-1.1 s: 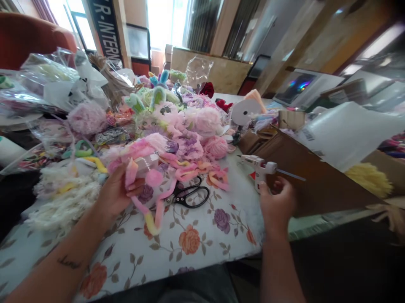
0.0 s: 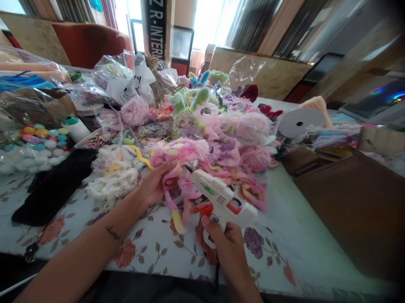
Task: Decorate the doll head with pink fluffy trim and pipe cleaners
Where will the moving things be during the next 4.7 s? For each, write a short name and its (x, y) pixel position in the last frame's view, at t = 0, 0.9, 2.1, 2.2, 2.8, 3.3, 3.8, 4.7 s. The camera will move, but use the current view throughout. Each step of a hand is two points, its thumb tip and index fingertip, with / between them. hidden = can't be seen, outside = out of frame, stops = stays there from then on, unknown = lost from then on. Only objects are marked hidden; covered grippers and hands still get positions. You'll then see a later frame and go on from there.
right hand: (199, 213)/(194, 210) (200, 208)/(197, 218) (203, 208)/(201, 221) (204, 207)/(202, 223) (203, 209)/(201, 223) stops

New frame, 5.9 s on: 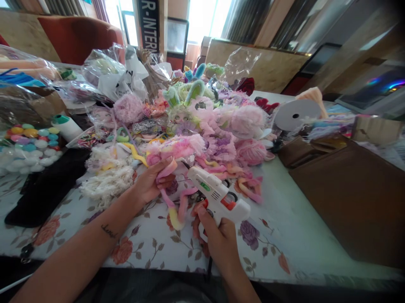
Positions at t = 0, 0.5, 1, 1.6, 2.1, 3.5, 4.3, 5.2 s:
white hot glue gun: (217, 194) (217, 194) (217, 194) (217, 194) (218, 193) (221, 196) (330, 197) (318, 195)
doll head with pink fluffy trim: (173, 156) (173, 156) (173, 156) (173, 156) (173, 156) (173, 156) (173, 157) (164, 151)
left hand: (173, 158)/(165, 169) (173, 158)/(165, 170) (173, 158)/(165, 169) (173, 158)/(166, 168) (173, 158)/(165, 168) (174, 159)/(166, 169) (173, 158)/(161, 167) (167, 152)/(166, 159)
right hand: (197, 203)/(195, 213) (197, 203)/(196, 214) (196, 204)/(195, 214) (197, 204)/(195, 213) (195, 205)/(197, 215) (199, 203)/(195, 204) (306, 198)/(307, 204) (200, 188)/(200, 190)

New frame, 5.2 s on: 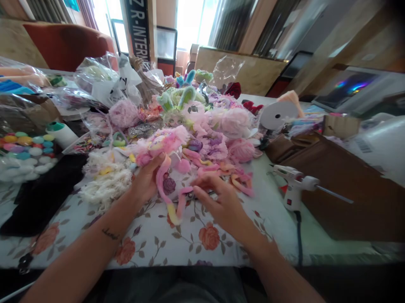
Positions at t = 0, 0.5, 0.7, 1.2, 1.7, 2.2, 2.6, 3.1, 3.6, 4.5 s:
doll head with pink fluffy trim: (161, 152) (161, 153) (162, 154) (172, 159) (174, 159) (175, 160) (176, 160) (177, 166) (176, 163) (175, 162)
pink and yellow chenille strand: (173, 218) (174, 219) (175, 218) (188, 217) (190, 217) (189, 218) (189, 218) (202, 224) stops
left hand: (165, 153)/(164, 160) (169, 156)/(169, 173) (170, 157)/(172, 164) (175, 162)/(177, 165) (176, 164)/(176, 167) (176, 164)/(177, 166) (178, 165)/(180, 166) (176, 166)/(179, 167) stops
right hand: (197, 184)/(197, 186) (160, 174)/(178, 172) (170, 174)/(181, 170) (183, 172)/(181, 171) (186, 171)/(185, 174) (185, 168)/(189, 174) (186, 167)/(194, 176) (184, 169)/(196, 176) stops

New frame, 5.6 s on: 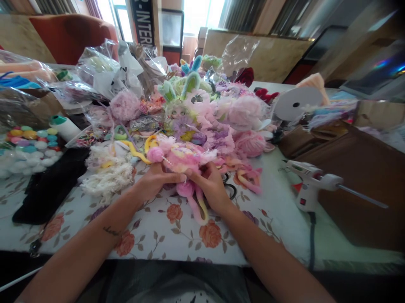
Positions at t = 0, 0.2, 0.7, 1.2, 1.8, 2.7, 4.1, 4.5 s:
left hand: (188, 177)/(189, 161) (184, 171)/(187, 168) (182, 164)/(185, 166) (181, 163)/(185, 165) (184, 165)/(184, 163) (182, 167)/(184, 169) (184, 167)/(182, 172) (185, 166)/(185, 163)
right hand: (187, 167)/(195, 164) (186, 169)/(194, 164) (187, 165)/(194, 165) (190, 167)/(198, 169) (185, 174)/(192, 175) (187, 170)/(195, 176) (187, 167)/(200, 172) (186, 169)/(198, 172)

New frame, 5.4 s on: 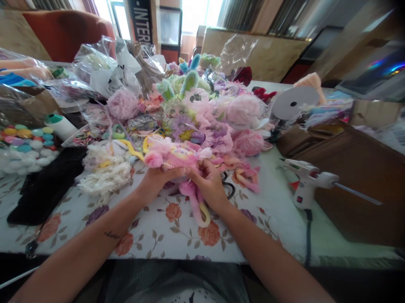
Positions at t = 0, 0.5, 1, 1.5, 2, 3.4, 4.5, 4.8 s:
doll head with pink fluffy trim: (177, 158) (178, 159) (180, 159) (180, 160) (179, 159) (183, 164) stops
right hand: (188, 166)/(199, 171) (184, 169)/(199, 171) (188, 166)/(199, 169) (189, 165)/(198, 169) (191, 163)/(197, 170) (185, 167)/(188, 151) (192, 165)/(189, 151) (198, 163)/(189, 150)

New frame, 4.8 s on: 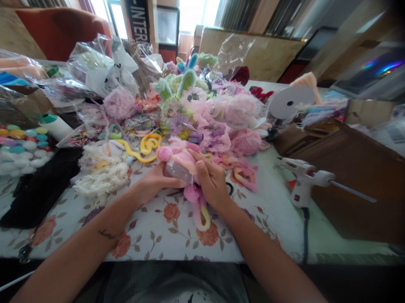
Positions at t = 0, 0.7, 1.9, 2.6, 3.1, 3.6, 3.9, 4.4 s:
left hand: (187, 181)/(187, 165) (186, 183)/(187, 164) (185, 183)/(187, 160) (185, 177)/(188, 158) (183, 167)/(180, 150) (179, 160)/(181, 147) stops
right hand: (195, 162)/(187, 150) (194, 161)/(188, 150) (185, 172)/(187, 148) (189, 166)/(188, 148) stops

